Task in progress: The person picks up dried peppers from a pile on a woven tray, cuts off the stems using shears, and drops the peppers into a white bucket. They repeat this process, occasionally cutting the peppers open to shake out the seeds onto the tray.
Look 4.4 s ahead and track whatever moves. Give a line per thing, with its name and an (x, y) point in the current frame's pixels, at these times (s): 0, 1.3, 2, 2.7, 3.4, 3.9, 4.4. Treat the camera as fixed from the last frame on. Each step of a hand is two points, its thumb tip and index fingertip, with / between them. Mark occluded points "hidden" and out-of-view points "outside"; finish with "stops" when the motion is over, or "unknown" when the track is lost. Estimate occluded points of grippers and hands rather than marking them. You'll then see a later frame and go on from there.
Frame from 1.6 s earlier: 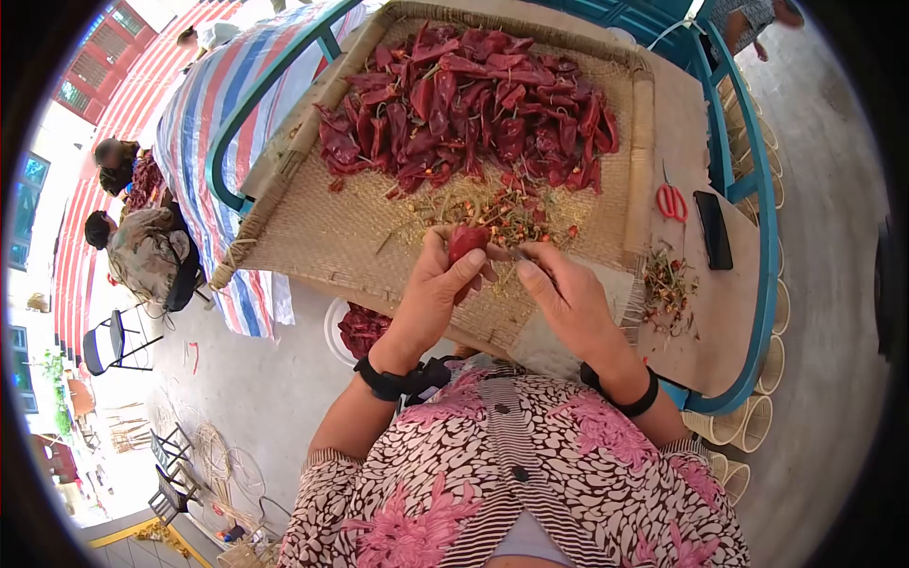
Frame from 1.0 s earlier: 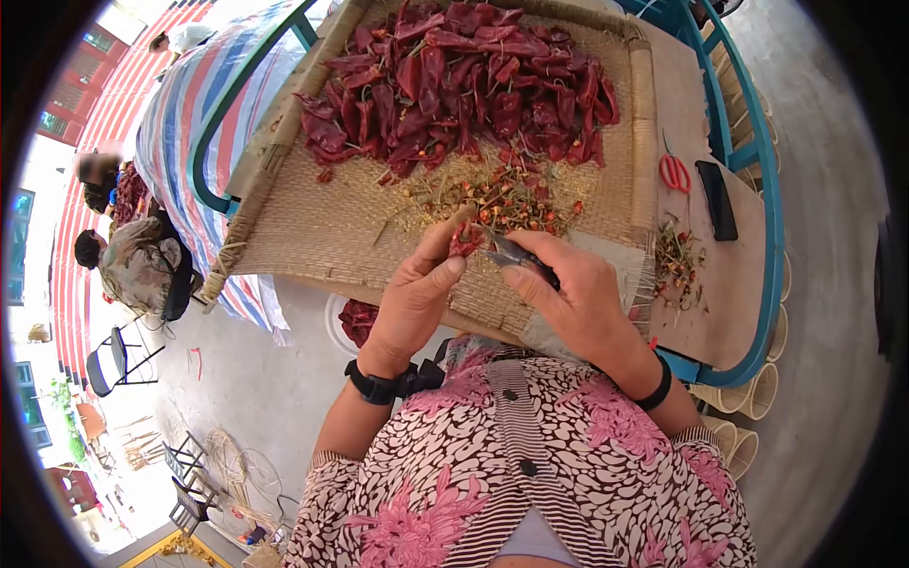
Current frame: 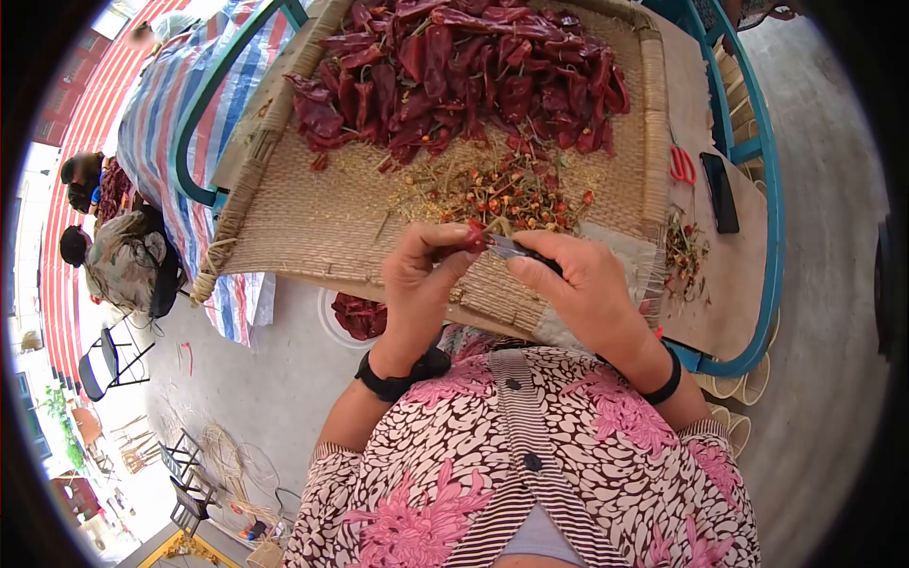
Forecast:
small blue-handled shears: (518, 251) (515, 238) (538, 245) (522, 242) (506, 243) (486, 260) (505, 258)
dried red pepper: (473, 237) (485, 233) (483, 252) (334, 293) hidden hidden hidden
left hand: (473, 256)/(465, 239) (485, 244)/(495, 237) (476, 264)/(486, 259) (342, 307)/(348, 277) (307, 339)/(317, 306) (323, 138)/(331, 121) (326, 142)/(327, 122)
right hand: (520, 267)/(520, 241) (519, 250)/(517, 227) (553, 223)/(544, 243) (529, 224)/(514, 238) (511, 219)/(493, 224) (489, 239)/(474, 236) (513, 242)/(496, 236)

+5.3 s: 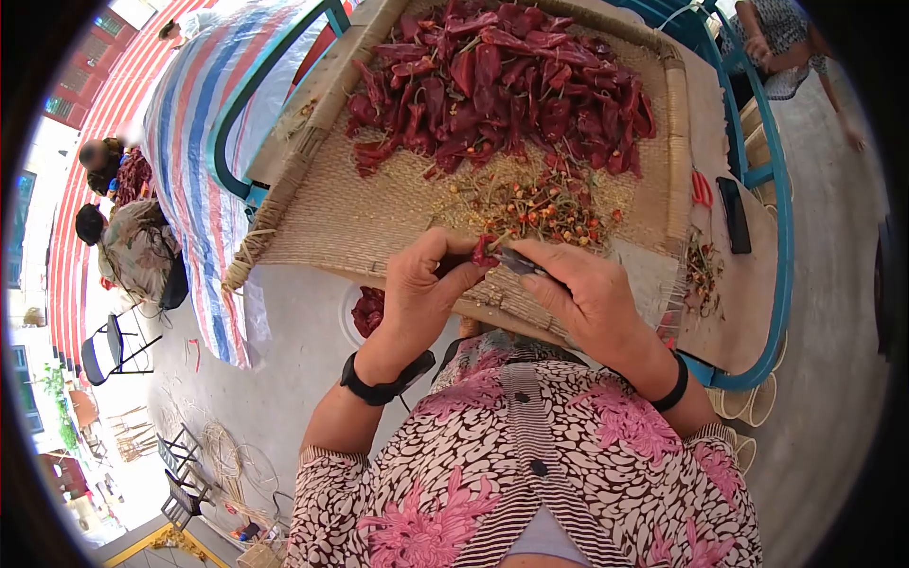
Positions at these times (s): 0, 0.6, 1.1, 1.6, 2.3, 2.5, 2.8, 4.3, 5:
small blue-handled shears: (521, 264) (531, 267) (553, 264) (548, 247) (572, 237) (562, 239) (566, 245) (519, 243) (535, 245)
dried red pepper: (481, 254) (504, 259) (519, 259) (521, 255) (398, 336) hidden hidden hidden hidden
dried red pepper: hidden hidden hidden hidden hidden hidden hidden (465, 220) (485, 226)
left hand: (480, 268)/(480, 251) (502, 271)/(498, 259) (521, 262)/(516, 255) (521, 260)/(519, 250) (397, 353)/(402, 329) (375, 335)/(364, 319) (381, 349)/(389, 337) (458, 204)/(466, 204) (485, 213)/(471, 196)
right hand: (528, 284)/(525, 241) (539, 287)/(537, 250) (567, 260)/(544, 261) (553, 262)/(553, 249) (579, 229)/(557, 226) (568, 231)/(541, 233) (573, 225)/(543, 234) (520, 268)/(526, 223) (532, 260)/(538, 225)

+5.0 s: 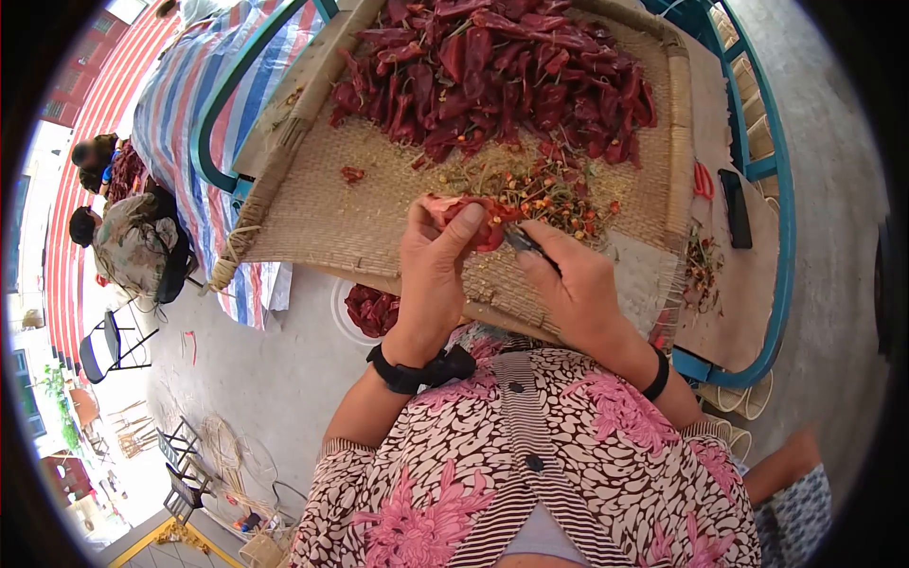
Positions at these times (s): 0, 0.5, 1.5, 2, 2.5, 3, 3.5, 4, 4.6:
small blue-handled shears: (525, 243) (526, 250) (526, 254) (525, 256) (532, 253) (517, 264) (525, 264) (523, 259) (563, 253)
dried red pepper: (472, 223) (475, 236) (481, 250) (490, 256) (491, 261) (475, 269) (482, 273) (485, 278) (472, 284)
left hand: (471, 210)/(457, 191) (491, 255)/(489, 221) (488, 245)/(489, 232) (498, 248)/(494, 240) (484, 235)/(491, 233) (470, 240)/(475, 241) (479, 243)/(482, 241) (485, 244)/(488, 251) (478, 259)/(482, 259)
right hand: (522, 259)/(528, 222) (533, 265)/(533, 231) (531, 271)/(530, 240) (535, 273)/(531, 246) (534, 270)/(536, 237) (518, 284)/(515, 249) (523, 284)/(524, 250) (527, 277)/(532, 241) (570, 225)/(536, 239)

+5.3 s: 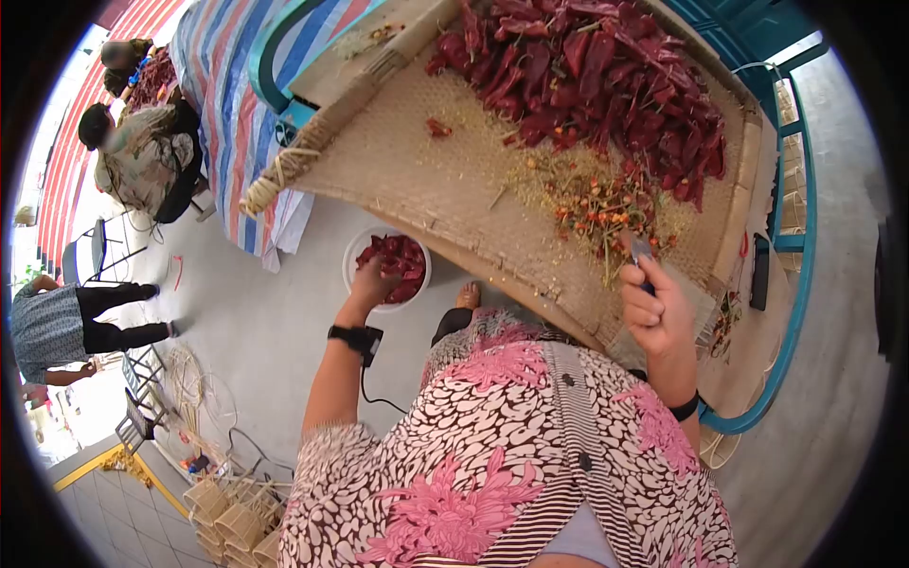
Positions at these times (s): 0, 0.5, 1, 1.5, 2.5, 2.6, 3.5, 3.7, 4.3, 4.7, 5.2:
small blue-handled shears: (643, 260) (654, 257) (652, 249) (648, 224) (647, 255) (648, 259) (632, 267) (631, 267) (631, 256) (665, 220) (643, 233)
dried red pepper: hidden hidden hidden (591, 134) (595, 226) (597, 229) (591, 251) (594, 253) (592, 250) (612, 292) hidden
dried red pepper: hidden hidden hidden (535, 177) (567, 228) stops
left hand: (393, 275)/(386, 263) (453, 191)/(447, 162) (514, 111)/(514, 85) (586, 155)/(578, 142) (594, 228)/(595, 216) (594, 235)/(595, 219) (586, 241)/(589, 236) (594, 247)/(595, 239) (596, 243)/(589, 244) (611, 262)/(605, 270) (381, 263)/(376, 265)
right hand: (650, 254)/(628, 247) (651, 254)/(634, 243) (641, 250)/(628, 241) (656, 240)/(636, 233) (648, 267)/(639, 245) (646, 274)/(642, 242) (628, 281)/(626, 255) (633, 276)/(622, 255) (624, 264)/(631, 250) (658, 226)/(667, 227) (634, 233)/(620, 234)

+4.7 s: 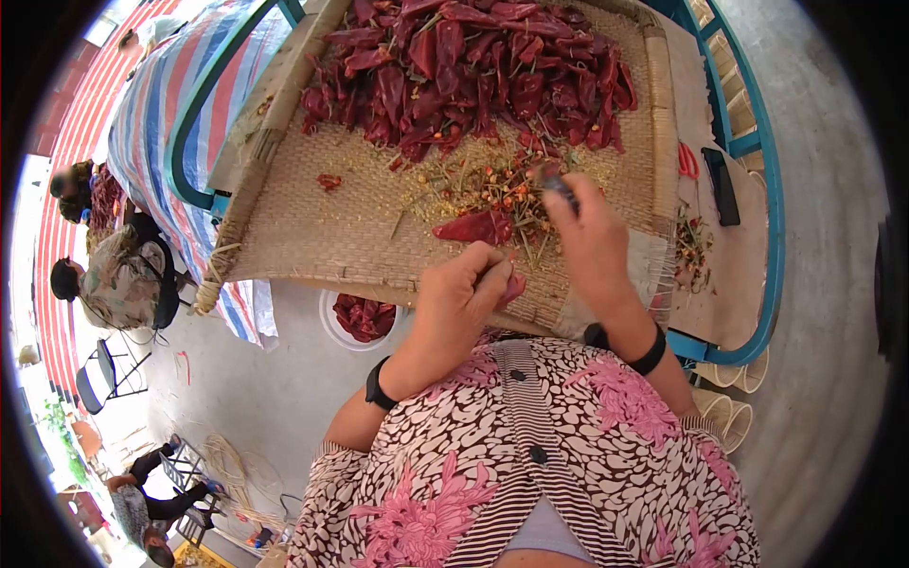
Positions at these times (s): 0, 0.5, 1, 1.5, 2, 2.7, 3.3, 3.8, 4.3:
small blue-handled shears: (557, 186) (542, 207) (538, 223) (558, 226) (532, 223) (522, 249) (522, 245) (516, 247) (514, 255)
dried red pepper: (477, 227) (477, 227) (477, 227) (502, 217) (479, 210) (465, 236) (463, 229) (472, 234) (471, 242)
left hand: (496, 257)/(497, 266) (330, 314)/(329, 316) (305, 310)/(291, 299) (496, 240)/(494, 215) (494, 225)/(483, 214) (477, 262)/(463, 215) (480, 246)/(473, 218) (476, 255)/(476, 217) (467, 256)/(476, 243)
right hand: (548, 196)/(564, 192) (530, 211)/(520, 216) (544, 198)/(533, 222) (570, 206)/(557, 222) (544, 237)/(534, 225) (515, 270)/(515, 227) (519, 268)/(523, 223) (516, 267)/(517, 226) (515, 272)/(513, 239)

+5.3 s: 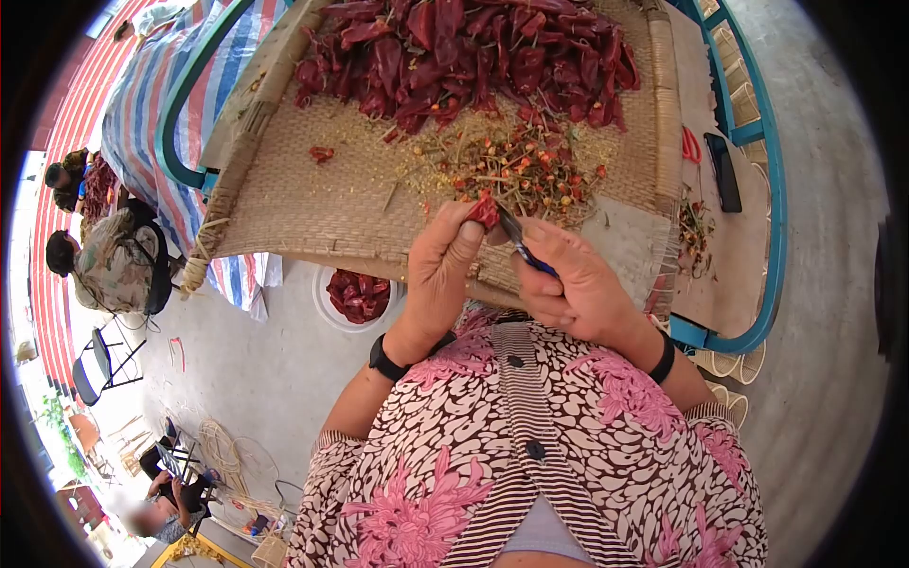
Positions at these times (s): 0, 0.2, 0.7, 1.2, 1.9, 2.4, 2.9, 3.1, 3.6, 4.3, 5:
small blue-handled shears: (520, 243) (524, 245) (508, 221) (505, 211) (559, 196) (511, 250) (526, 234) (523, 228) (511, 242) (526, 217) (505, 220)
dried red pepper: (483, 214) (485, 215) (475, 227) (474, 230) (462, 252) (458, 245) hidden hidden hidden hidden hidden
dried red pepper: hidden hidden hidden hidden hidden hidden hidden hidden hidden (427, 185) (454, 212)
left hand: (480, 225)/(494, 209) (477, 227)/(498, 212) (472, 231)/(485, 227) (467, 217)/(487, 218) (451, 259)/(470, 240) (445, 253)/(455, 230) (327, 305)/(324, 295) (342, 303)/(337, 285) (352, 126)/(369, 103) (459, 205)/(452, 170) (450, 223)/(451, 205)
right hand: (534, 232)/(500, 235) (539, 235)/(499, 239) (514, 239)/(517, 203) (520, 227)/(500, 211) (566, 176)/(523, 188) (513, 271)/(501, 221) (515, 249)/(518, 215) (512, 244)/(514, 209) (502, 265)/(500, 223) (518, 234)/(520, 196) (508, 241)/(510, 198)

